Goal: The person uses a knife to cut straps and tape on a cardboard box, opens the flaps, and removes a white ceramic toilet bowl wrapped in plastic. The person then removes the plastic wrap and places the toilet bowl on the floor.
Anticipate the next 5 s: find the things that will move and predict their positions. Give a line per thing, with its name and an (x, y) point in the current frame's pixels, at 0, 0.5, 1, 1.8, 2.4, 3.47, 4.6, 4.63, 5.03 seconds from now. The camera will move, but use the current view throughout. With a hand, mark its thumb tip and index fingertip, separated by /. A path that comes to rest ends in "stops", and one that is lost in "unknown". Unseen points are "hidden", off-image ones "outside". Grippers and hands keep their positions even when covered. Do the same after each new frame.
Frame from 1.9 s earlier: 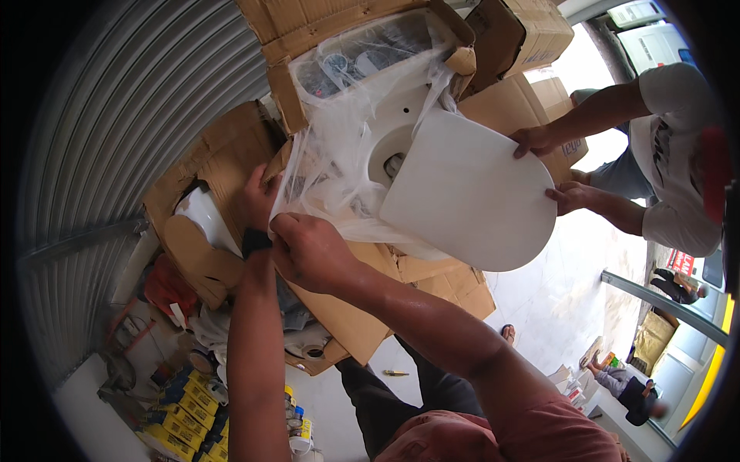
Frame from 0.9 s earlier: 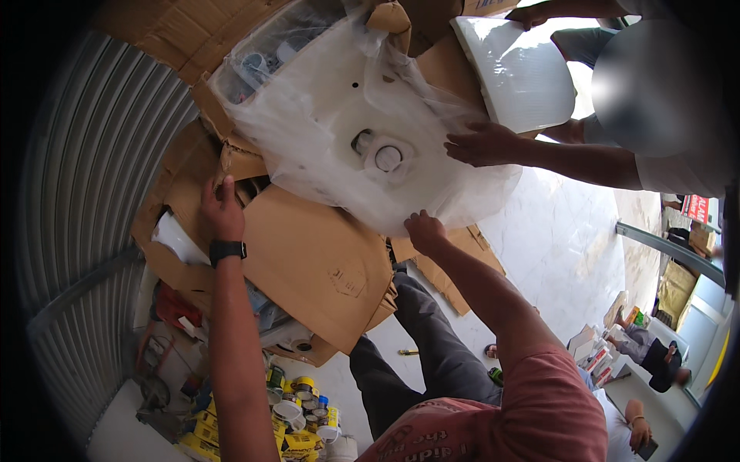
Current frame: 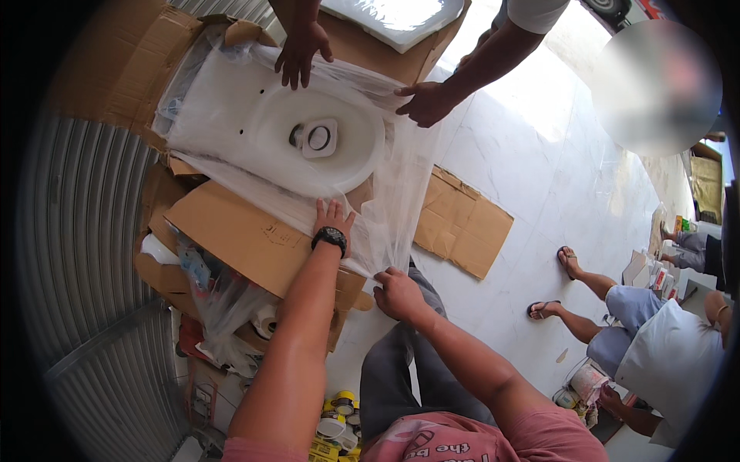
white ceramic toilet: (283, 127) (283, 127) (283, 127) (283, 127) (283, 127) (342, 129) (314, 130) (312, 127) (319, 126)
translucent plastic wrap: (376, 214) (342, 226) (373, 185) (365, 181) (382, 207) stops
red utility knife: hidden hidden (453, 197) (522, 204) (398, 247) (368, 331) stops
small flat cardboard piece: hidden hidden (412, 200) (481, 172) (514, 119) stops
large cardboard box: (214, 173) (214, 173) (214, 173) (214, 173) (214, 173) (214, 173) (268, 211) (266, 208) (272, 225)
left hand: (344, 245)/(352, 214) (371, 268)/(364, 255) (365, 219)/(354, 218) (329, 210)/(332, 194) (411, 250)/(377, 228) (385, 321)/(376, 327) (274, 256)/(238, 266) (274, 254)/(236, 264) (286, 273)/(251, 295)
right hand: (376, 290)/(378, 282) (383, 200)/(375, 178) (437, 173)/(438, 172) (506, 188)/(511, 190) (404, 236)/(391, 225) (365, 162)/(355, 152) (355, 161)/(353, 160) (356, 160)/(353, 160) (383, 169)/(377, 170)

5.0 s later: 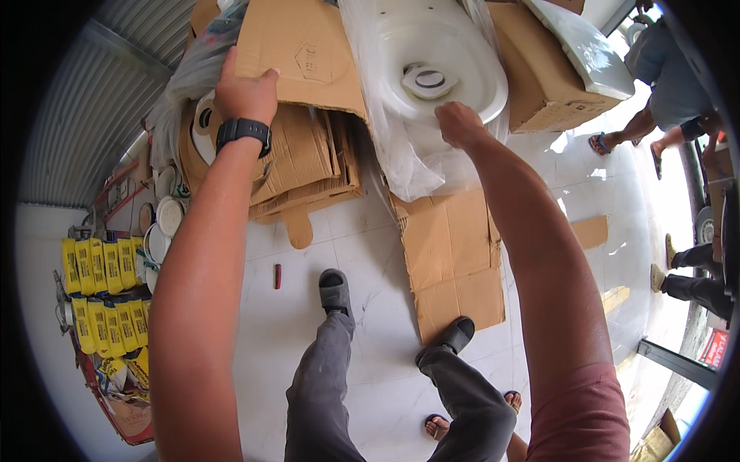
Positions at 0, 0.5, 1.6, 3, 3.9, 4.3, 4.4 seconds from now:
white ceramic toilet: (430, 58) (433, 67) (429, 79) stops
large cardboard box: (312, 64) (332, 73) stops
left hand: (273, 68)/(230, 54) (385, 174)/(386, 174) (425, 207)/(401, 184) (426, 208)/(405, 182) (422, 210)/(401, 190) (433, 236)/(407, 214) (434, 234)/(409, 211)
right hand: (448, 124)/(441, 122) (445, 131)/(442, 126) (430, 132)/(442, 121) (453, 143)/(449, 140) (449, 173)/(450, 168) (445, 174)/(450, 166) (450, 167)/(449, 164)

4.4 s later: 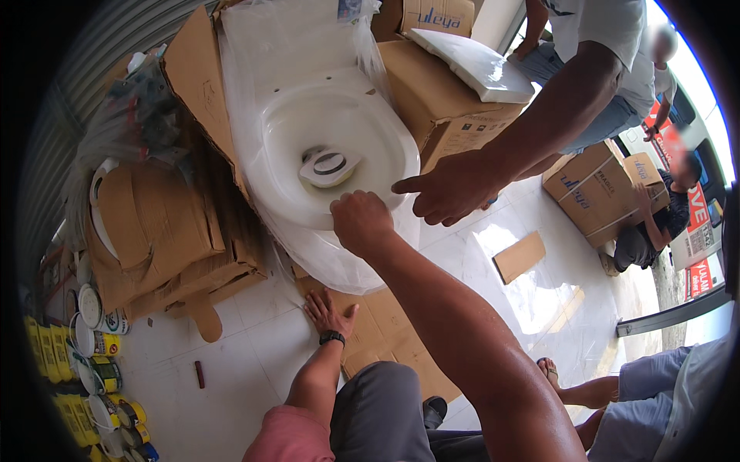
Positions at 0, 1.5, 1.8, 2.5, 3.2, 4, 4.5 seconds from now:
white ceramic toilet: (318, 129) (336, 203) (344, 187) (345, 174) stops
large cardboard box: (208, 98) (208, 98) (208, 98) (208, 98) (208, 98) (208, 98) (275, 29)
left hand: (356, 306)/(323, 287) (356, 321)/(343, 307) (343, 341)/(338, 329) (175, 332)/(172, 279) outside (213, 29)/(222, 11) (207, 31)/(211, 15)
right hand: (344, 222)/(343, 220) (423, 353)/(418, 348) (414, 361)/(411, 354) (422, 417)/(412, 383) (384, 270)/(398, 283) outside/(293, 4) (304, 114)/(314, 116)

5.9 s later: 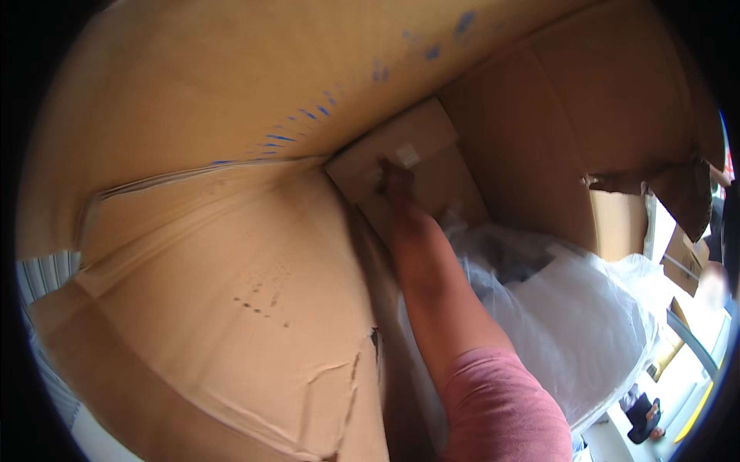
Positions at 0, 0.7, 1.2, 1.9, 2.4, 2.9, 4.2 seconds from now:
cardboard sleeve: (405, 167) (421, 173) (461, 238) outside outside outside outside
white ceramic tank lid: hidden hidden (432, 288) outside outside outside outside
left hand: (202, 281)/(138, 223) (226, 244)/(139, 198) (208, 221)/(146, 185) unknown
right hand: (383, 160)/(393, 166) (394, 150)/(398, 152) (494, 219)/(461, 220) outside outside outside outside

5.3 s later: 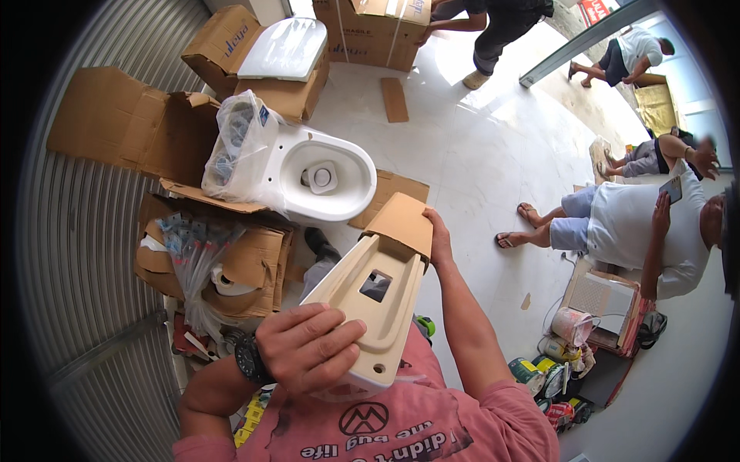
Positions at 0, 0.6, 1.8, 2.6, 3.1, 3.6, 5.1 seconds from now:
translucent plastic wrap: (240, 148) (240, 148) (240, 148) (240, 148) (228, 147) (214, 141) (244, 190)
cardboard sleeve: (400, 228) (414, 253) (345, 276) (329, 236) (377, 242) (390, 245) (428, 232)
white ceramic tank lid: (364, 306) (301, 223) hidden hidden hidden hidden hidden
left hand: (349, 352)/(343, 342) (244, 180)/(246, 208) (313, 213)/(313, 225) (280, 176)/(274, 173) (200, 170)/(202, 168) (173, 135)/(169, 130) (245, 223)/(240, 216)
right hand: (416, 230)/(423, 216) (434, 249)/(430, 236) (364, 272)/(369, 273) (345, 254)/(355, 247) (386, 259)/(396, 257) (398, 261)/(410, 263) (430, 239)/(438, 242)

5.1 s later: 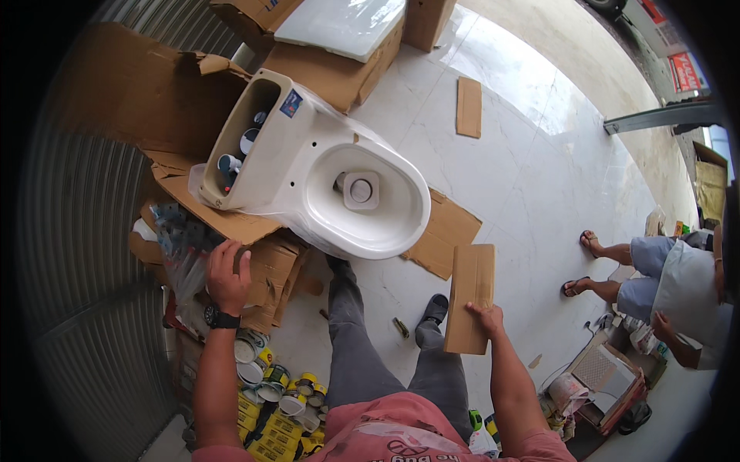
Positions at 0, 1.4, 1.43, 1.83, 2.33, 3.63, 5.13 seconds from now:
translucent plastic wrap: (249, 210) (349, 250) (350, 251) (331, 261) (333, 265) (407, 193) (409, 172)
cardboard sleeve: (471, 298) (450, 235) stops
left hand: (244, 257)/(239, 246) (364, 297)/(356, 302) (359, 294)/(353, 299) (317, 287)/(297, 281) (291, 313)/(288, 297) (408, 237)/(388, 230) (410, 239)/(397, 234)
right hand: (469, 305)/(476, 306) (394, 253)/(387, 232) (398, 254)/(391, 235) (362, 264)/(362, 256) (352, 287)/(354, 285) (413, 176)/(406, 168) (416, 134)/(417, 136)

